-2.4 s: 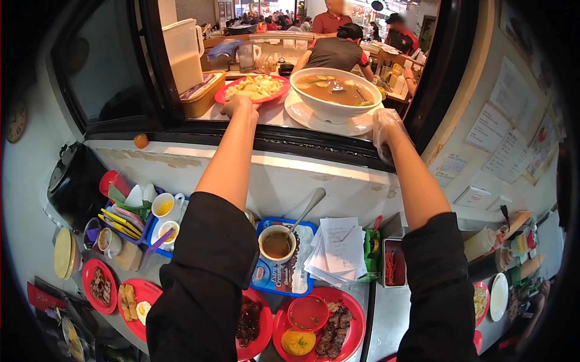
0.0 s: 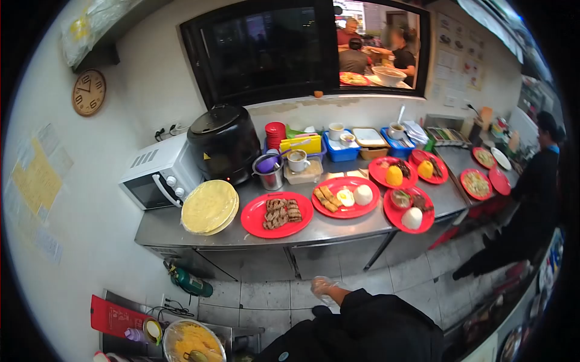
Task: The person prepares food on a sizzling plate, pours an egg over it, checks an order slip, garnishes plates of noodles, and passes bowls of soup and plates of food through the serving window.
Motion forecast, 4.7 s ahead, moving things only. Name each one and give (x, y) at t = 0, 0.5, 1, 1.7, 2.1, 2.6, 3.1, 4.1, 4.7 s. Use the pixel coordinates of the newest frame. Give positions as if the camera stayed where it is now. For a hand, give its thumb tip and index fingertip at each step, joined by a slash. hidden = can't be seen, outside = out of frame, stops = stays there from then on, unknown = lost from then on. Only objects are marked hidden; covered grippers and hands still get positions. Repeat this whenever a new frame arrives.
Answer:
red plate of white rice mounds: hidden hidden hidden (329, 174) (450, 170) (446, 150) (435, 146) (420, 105) (417, 100)

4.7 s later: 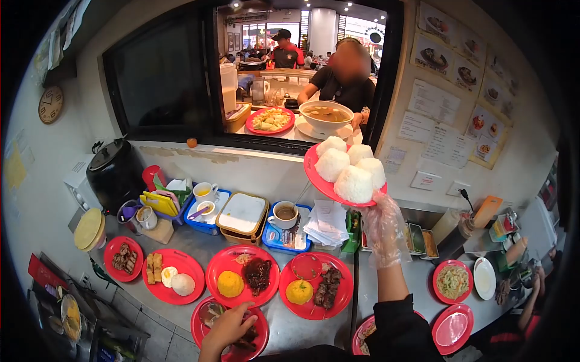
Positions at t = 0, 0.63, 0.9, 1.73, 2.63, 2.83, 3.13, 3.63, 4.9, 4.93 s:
red plate of white rice mounds: (346, 171) (330, 140) (330, 129) stops
left hand: (255, 320)/(250, 307) (246, 319)/(241, 306) (250, 322)/(246, 309) (319, 345)/(323, 335) unknown
right hand: (378, 194)/(371, 180) (345, 146)/(339, 144) (349, 188)/(337, 188) (404, 341)/(399, 340) unknown

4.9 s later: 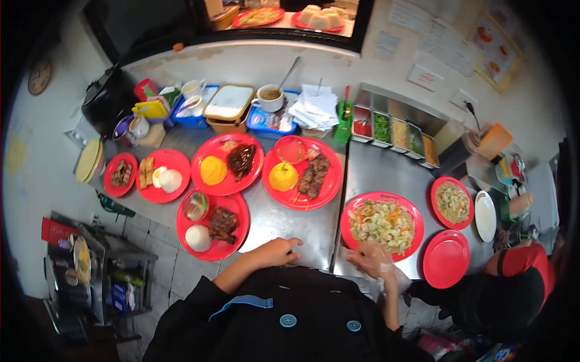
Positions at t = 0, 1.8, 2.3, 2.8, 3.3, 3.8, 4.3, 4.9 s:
empty red oval plate: (446, 259) (446, 259) (446, 259) (446, 259) (448, 261) (448, 262) (396, 165) (391, 181)
red oval plate of noodles: (382, 226) (382, 226) (382, 226) (382, 226) (382, 226) (382, 226) (384, 228) (421, 240)
left hand: (298, 256)/(301, 244) (329, 226)/(331, 222) unknown
right hand: (351, 259)/(358, 259) (401, 268)/(388, 263) unknown

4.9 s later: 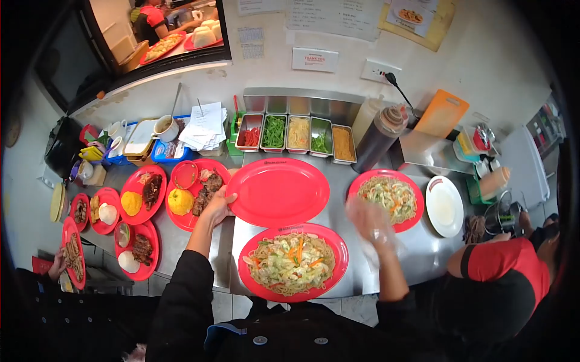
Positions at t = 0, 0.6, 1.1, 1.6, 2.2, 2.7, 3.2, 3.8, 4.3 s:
red oval plate of noodles: (293, 262) (293, 262) (293, 262) (293, 262) (289, 269) (289, 274) (282, 216) (283, 156) (242, 142)
pinch of pale shredded garnish: hidden hidden hidden (326, 97) (278, 171) (275, 175) stops
left hand: (237, 191)/(239, 185) (216, 236)/(210, 224) (215, 236)/(209, 221) (229, 260)/(227, 256) (243, 271)/(244, 267) (242, 274)/(246, 268) (217, 242)/(216, 227) (239, 168)/(239, 161) (193, 171)/(194, 163)
right hand: (346, 212)/(352, 207) (297, 132)/(298, 127) (300, 103)/(304, 103) (325, 95)/(333, 96) (273, 169)/(278, 170) (305, 164)/(302, 161) (337, 149)/(336, 142) (290, 126)/(289, 125) (339, 141)/(340, 138)

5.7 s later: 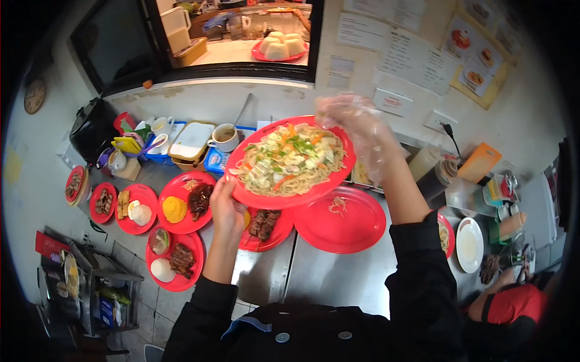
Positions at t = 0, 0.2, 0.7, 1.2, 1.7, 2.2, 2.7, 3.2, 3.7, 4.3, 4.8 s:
red oval plate of noodles: (290, 161) (233, 119) (203, 62) (213, 56) stops
red oval plate of noodles: (441, 236) (441, 236) (441, 236) (441, 236) (441, 236) (430, 236) (424, 246) (363, 204) (346, 174) (259, 124) (215, 72)
left hand: (231, 178)/(234, 170) (179, 143)/(183, 136) (180, 70)/(181, 68) (189, 63)/(187, 70) (359, 216)/(362, 216) (404, 238)/(402, 233) (389, 247)/(390, 231) (302, 223)/(299, 202) (303, 189)/(298, 171) (209, 153)/(208, 137) (188, 100)/(183, 93)
right hand: (326, 119)/(325, 109) (355, 105)/(349, 98) (397, 151)/(397, 154) (401, 183)/(401, 178) (413, 194)/(412, 195) (442, 233)/(444, 229) (406, 190)/(408, 186) (382, 172)/(381, 170) (353, 153)/(351, 148) (392, 146)/(394, 148) (386, 174)/(388, 172)

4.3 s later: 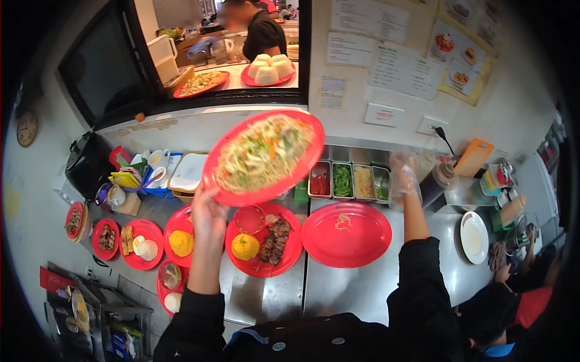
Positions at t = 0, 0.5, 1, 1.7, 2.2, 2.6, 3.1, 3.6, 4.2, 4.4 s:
red oval plate of noodles: (263, 157) (210, 104) (152, 127) (146, 128) (210, 94) (216, 91) stops
left hand: (215, 188)/(211, 171) (186, 134)/(179, 126) (134, 160)/(128, 157) (124, 156)/(121, 150) (195, 109)/(185, 110) (207, 103)/(205, 97) (199, 107)/(202, 106) (237, 228)/(245, 217) (122, 223)/(120, 225) (103, 240)/(102, 241)
right hand: (389, 157)/(391, 159) (386, 185)/(387, 182) (304, 137)/(306, 135) (203, 90)/(203, 88) (293, 156)/(294, 148) (339, 213)/(340, 206) (356, 240)/(360, 234) (342, 280)/(346, 277) (322, 307)/(328, 303) (293, 326)/(299, 324)

